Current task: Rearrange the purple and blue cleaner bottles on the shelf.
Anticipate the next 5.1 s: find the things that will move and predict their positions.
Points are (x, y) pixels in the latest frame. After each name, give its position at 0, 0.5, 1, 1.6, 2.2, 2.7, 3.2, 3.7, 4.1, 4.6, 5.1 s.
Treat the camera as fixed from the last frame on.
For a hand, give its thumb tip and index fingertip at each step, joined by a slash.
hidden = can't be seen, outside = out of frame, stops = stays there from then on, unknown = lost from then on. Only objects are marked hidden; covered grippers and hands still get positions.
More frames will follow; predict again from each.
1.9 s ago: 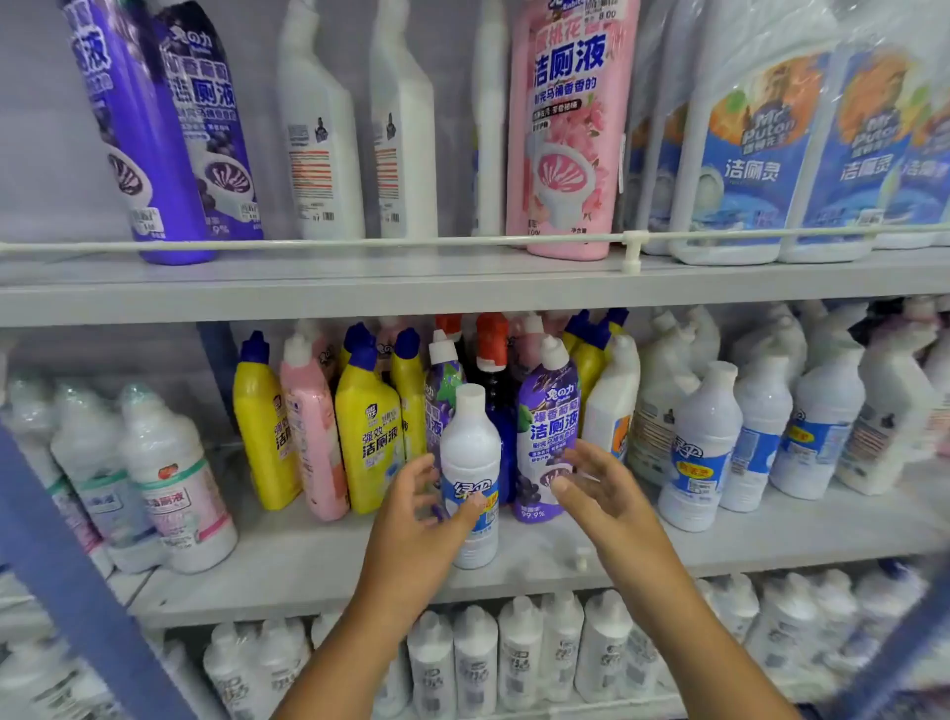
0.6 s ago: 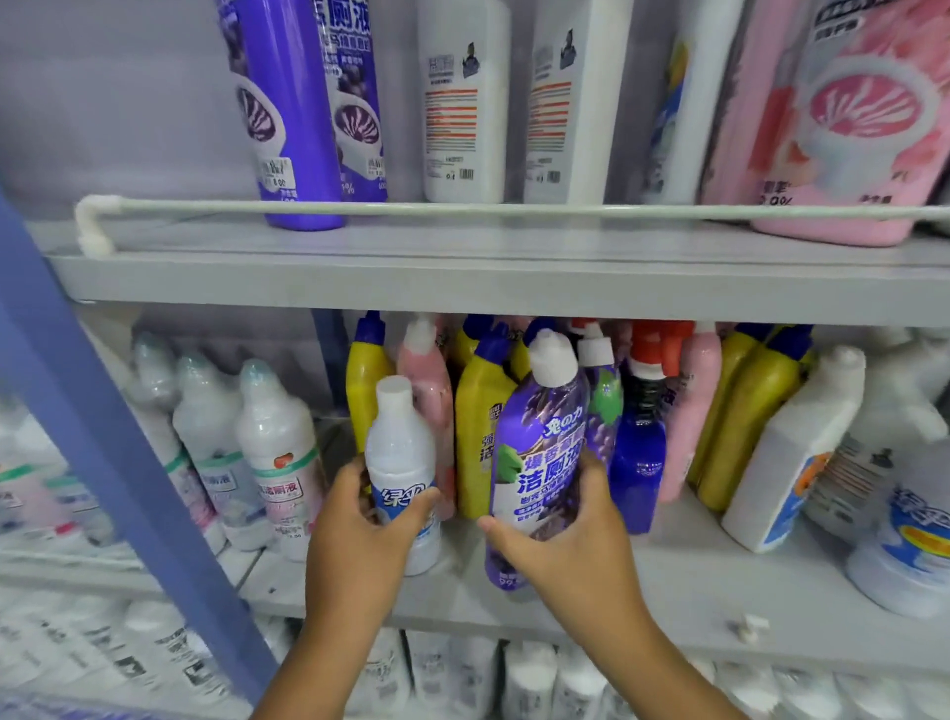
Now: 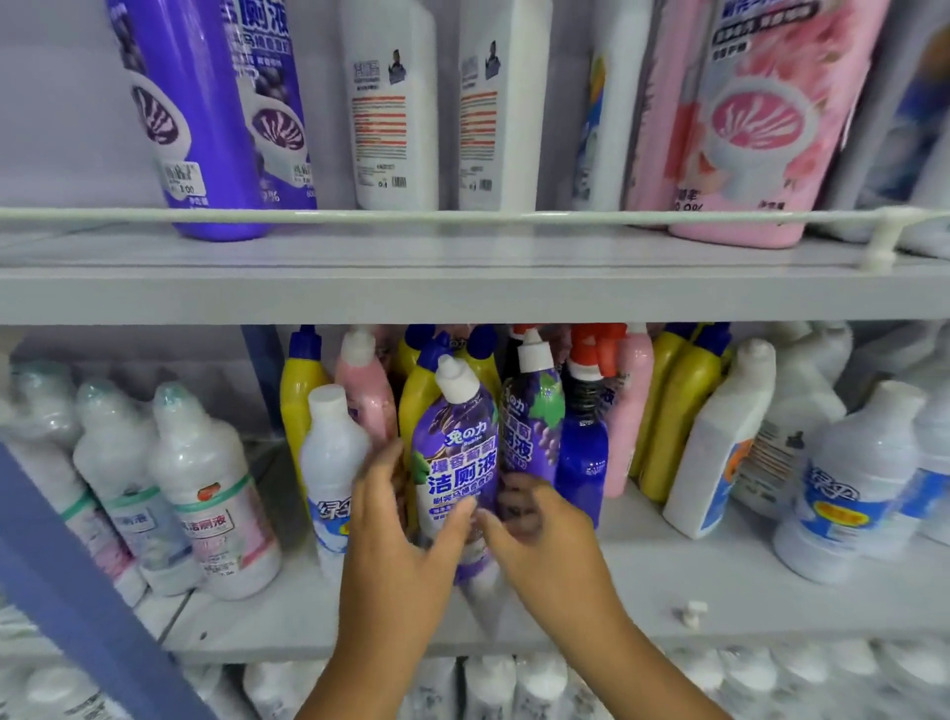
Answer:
purple toilet cleaner bottle: (456, 472) (436, 471) (431, 461) (416, 457) stops
purple toilet cleaner bottle: (531, 430) (532, 449) (742, 456) (756, 473) (756, 465) stops
blue spray bottle with red trigger: (582, 442) (582, 442) (582, 442) (587, 426) (542, 513) (481, 535) (474, 537) (473, 534) (476, 535) (484, 556) (598, 717)
blue spray bottle with red trigger: (530, 401) (530, 401) (530, 401) (530, 401) (530, 401) (531, 411) (531, 412) (579, 480) (597, 502) (607, 511) (840, 628)
left hand: (468, 498)/(414, 444) (471, 501)/(419, 465) (478, 509)/(422, 468) (644, 472)/(556, 424) (565, 570)/(512, 515) (498, 613)/(450, 550) (490, 614)/(445, 544) (480, 612)/(452, 542) (490, 607)/(445, 537) (513, 630)/(452, 558) outside/(551, 715)
right hand: (476, 517)/(493, 481) (509, 443)/(531, 417) (717, 458)/(747, 423) (740, 485)/(783, 456) (622, 518)/(638, 484) (511, 384)/(528, 372) (517, 353)/(531, 343) (558, 441)/(621, 422) (589, 520)/(602, 464) (608, 574)/(629, 523) outside/(865, 640)

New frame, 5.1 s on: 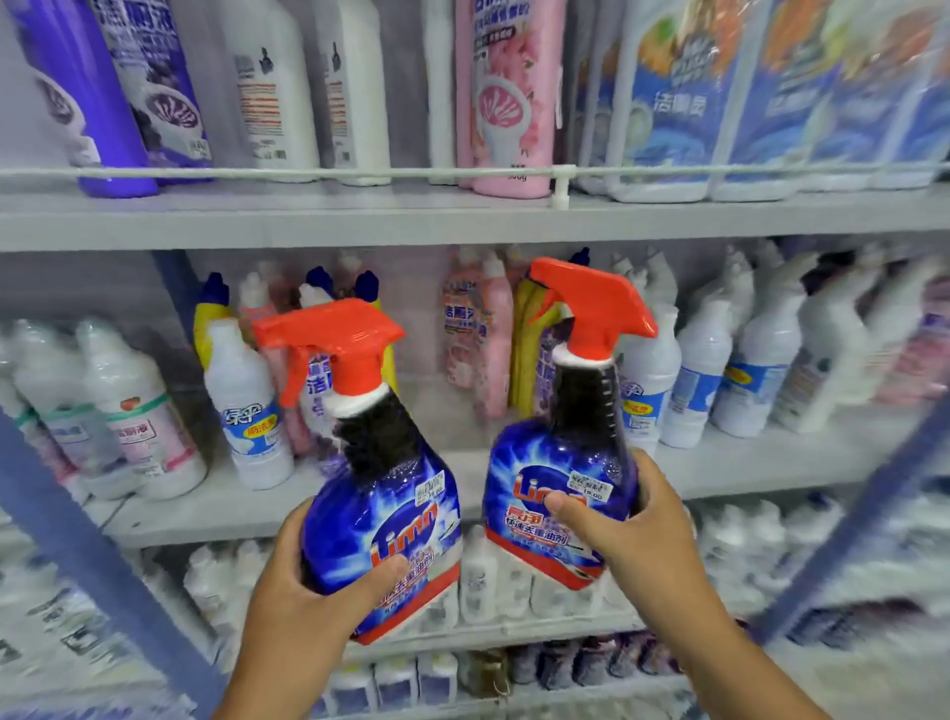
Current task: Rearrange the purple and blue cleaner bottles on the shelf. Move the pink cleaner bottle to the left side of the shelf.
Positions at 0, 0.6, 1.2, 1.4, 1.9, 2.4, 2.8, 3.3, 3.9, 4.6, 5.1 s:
blue spray bottle with red trigger: (378, 497) (807, 512) outside outside outside outside outside outside outside outside outside
blue spray bottle with red trigger: (564, 453) outside outside outside outside outside outside outside outside outside outside
left hand: (403, 571)/(355, 505) (863, 616)/(783, 509) outside outside outside outside outside outside/(946, 365) outside (909, 339)/(869, 323) (901, 347)/(872, 343)
right hand: (551, 506)/(578, 459) outside outside outside outside outside outside outside outside outside outside

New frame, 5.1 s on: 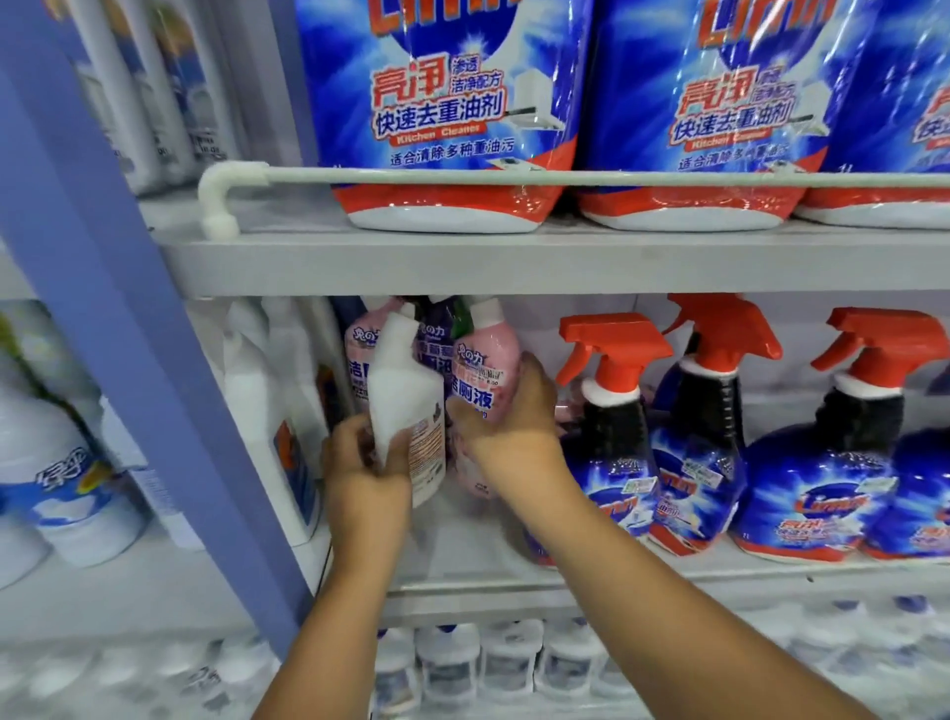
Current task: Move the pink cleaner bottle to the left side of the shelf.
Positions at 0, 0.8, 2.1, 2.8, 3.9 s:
white angled-neck cleaner bottle: (407, 411) (445, 398) (447, 410) stops
pink toilet cleaner bottle: (484, 393) (507, 449) (515, 467) outside outside
pink toilet cleaner bottle: (368, 371) (368, 371) (385, 468) hidden outside
left hand: (409, 430)/(380, 421) (435, 418)/(436, 415) (428, 498)/(354, 440) outside outside
right hand: (449, 397)/(497, 366) (481, 432)/(515, 404) (479, 477)/(508, 417) outside outside

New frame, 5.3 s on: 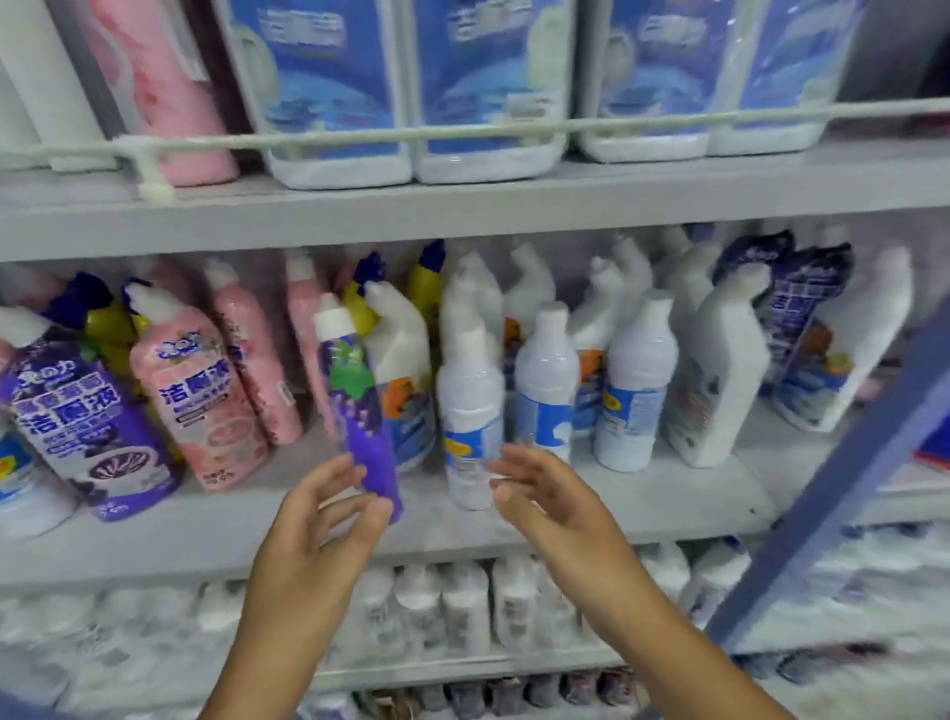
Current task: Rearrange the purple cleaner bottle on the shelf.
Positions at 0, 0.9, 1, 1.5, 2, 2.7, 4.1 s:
white angled-neck cleaner bottle: (858, 340) (858, 340) (858, 340) (879, 326) (862, 350) (856, 341) (856, 341)
purple toilet cleaner bottle: (870, 301) (870, 301) (870, 301) (870, 301) (850, 299) (870, 331) outside
purple toilet cleaner bottle: (751, 295) (751, 295) (751, 295) (751, 295) (751, 295) (776, 278) outside
left hand: (379, 504)/(357, 461) outside (946, 405)/(898, 371) (902, 394)/(855, 362) (847, 319)/(765, 289) (852, 351)/(760, 347) outside
right hand: (496, 493)/(497, 452) outside outside (907, 333)/(916, 305) (917, 313)/(939, 275) (807, 275)/(815, 270) outside

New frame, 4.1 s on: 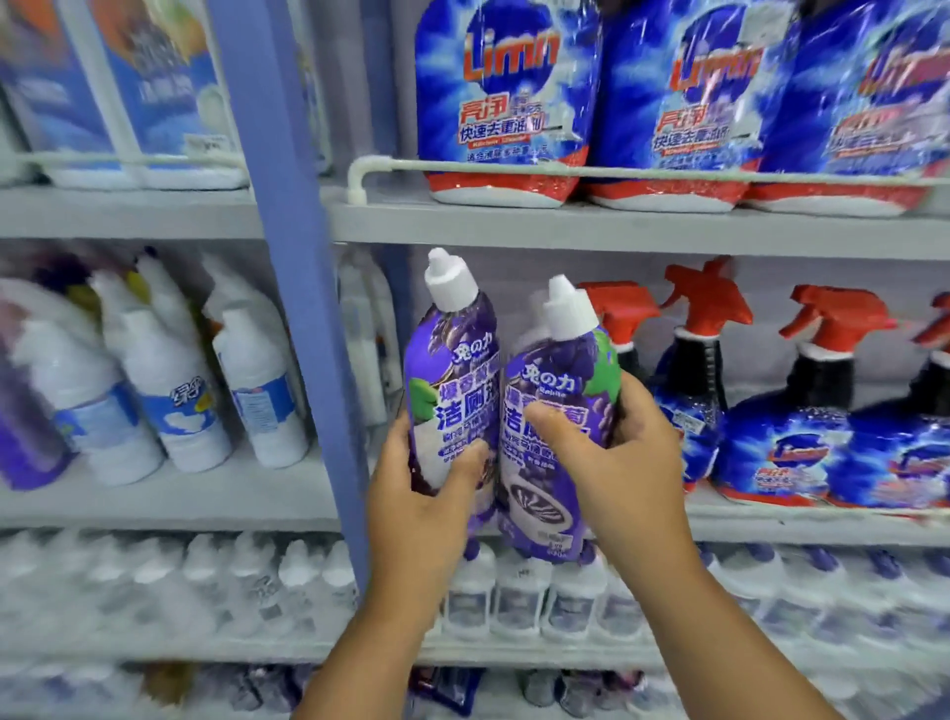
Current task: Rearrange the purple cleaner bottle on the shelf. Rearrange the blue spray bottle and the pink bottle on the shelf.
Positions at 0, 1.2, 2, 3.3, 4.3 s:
purple toilet cleaner bottle: (453, 398) outside outside outside hidden
purple toilet cleaner bottle: (555, 430) outside outside outside hidden
left hand: (476, 446)/(449, 413) outside outside outside (482, 441)/(474, 411)
right hand: (531, 412)/(558, 372) outside outside outside (543, 463)/(576, 440)

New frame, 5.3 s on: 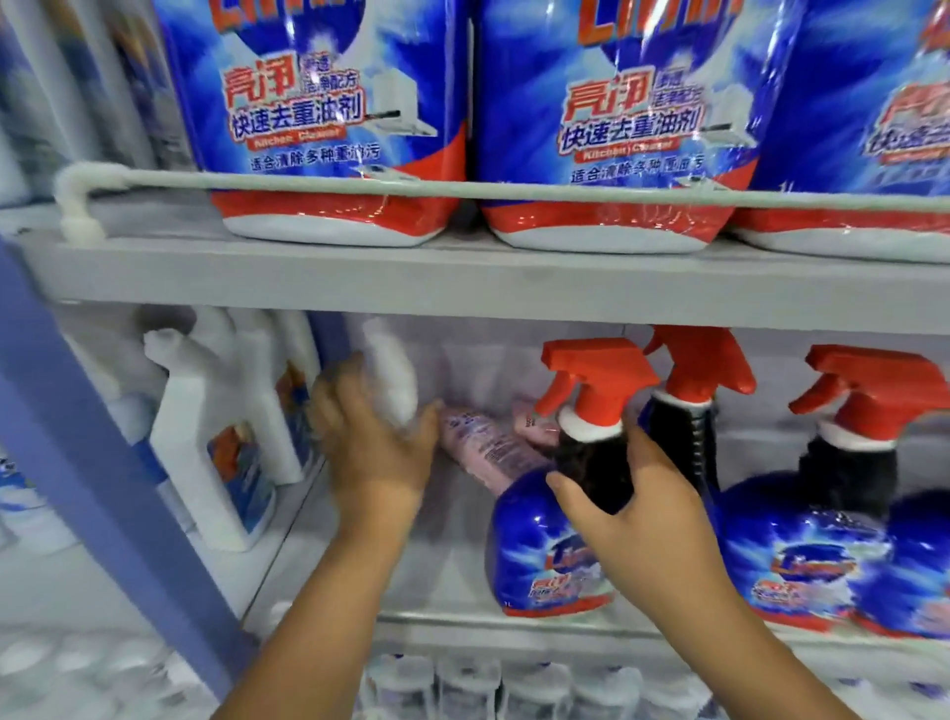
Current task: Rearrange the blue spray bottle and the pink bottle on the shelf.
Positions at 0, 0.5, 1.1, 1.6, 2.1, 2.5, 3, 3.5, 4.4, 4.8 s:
blue spray bottle with red trigger: (564, 497) (522, 488) (354, 459) (332, 456) stops
pink toilet cleaner bottle: (490, 450) (490, 450) (494, 454) (502, 433) (487, 486) (454, 483) (421, 487) (414, 482) (209, 717) outside
pink toilet cleaner bottle: (537, 423) (537, 423) (537, 423) (537, 423) (537, 423) (537, 423) (557, 415) (493, 403) outside hidden
left hand: (438, 408)/(366, 364) (521, 554)/(513, 460) (375, 479)/(339, 416) (448, 483)/(442, 463) (495, 467)/(474, 450) (478, 505)/(430, 460) (427, 509)/(393, 469) (417, 510)/(376, 461) outside outside
right hand: (552, 479)/(584, 429) (502, 475)/(530, 419) (473, 473)/(510, 445) (478, 448)/(496, 424) (518, 465)/(498, 476) (544, 404)/(521, 423) (538, 405)/(546, 411) (477, 426)/(485, 418) outside/(403, 666) outside

